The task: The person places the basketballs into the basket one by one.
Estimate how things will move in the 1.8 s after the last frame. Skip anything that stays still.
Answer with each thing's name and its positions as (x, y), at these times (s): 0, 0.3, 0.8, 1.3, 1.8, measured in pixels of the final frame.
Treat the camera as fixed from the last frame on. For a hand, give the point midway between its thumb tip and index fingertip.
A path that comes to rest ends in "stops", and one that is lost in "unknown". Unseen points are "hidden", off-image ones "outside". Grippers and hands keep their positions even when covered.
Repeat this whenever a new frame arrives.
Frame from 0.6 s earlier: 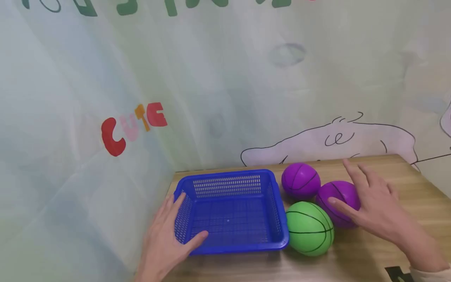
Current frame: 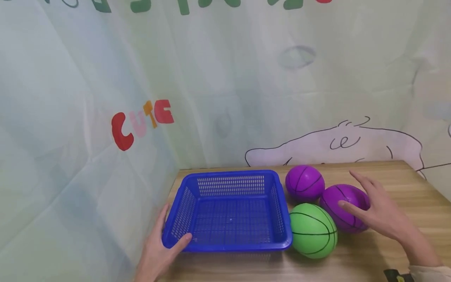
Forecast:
purple mini basketball: (344, 208) (343, 208) (344, 207) (346, 207) (351, 184)
right hand: (333, 185) (331, 192) (332, 195) (334, 194) (342, 174)

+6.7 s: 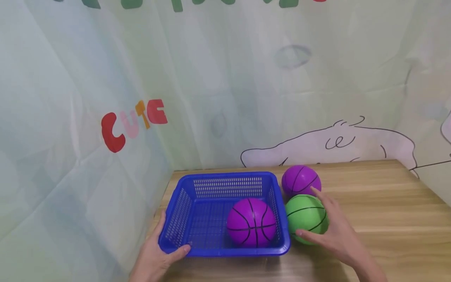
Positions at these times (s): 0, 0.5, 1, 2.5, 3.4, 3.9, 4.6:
green mini basketball: (307, 219) (307, 219) (306, 218) (319, 207) (246, 186) (207, 206) (202, 217)
right hand: (293, 207) (292, 214) (295, 214) (309, 202) (241, 182) (200, 201) (189, 213)

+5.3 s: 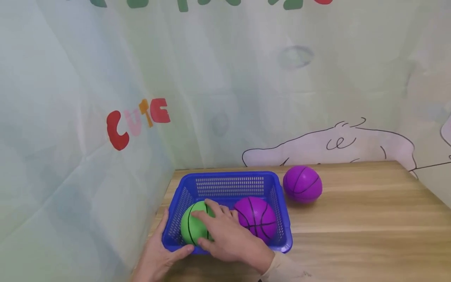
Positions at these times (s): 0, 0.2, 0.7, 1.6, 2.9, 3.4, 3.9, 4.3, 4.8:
purple mini basketball: (302, 185) (302, 185) (302, 185) (302, 185) (298, 168) (260, 165) (237, 169) (232, 180) (234, 181)
right hand: (187, 224) (189, 225) (204, 210) (301, 156) (289, 160) (255, 161) (231, 165) (225, 174) (227, 174)

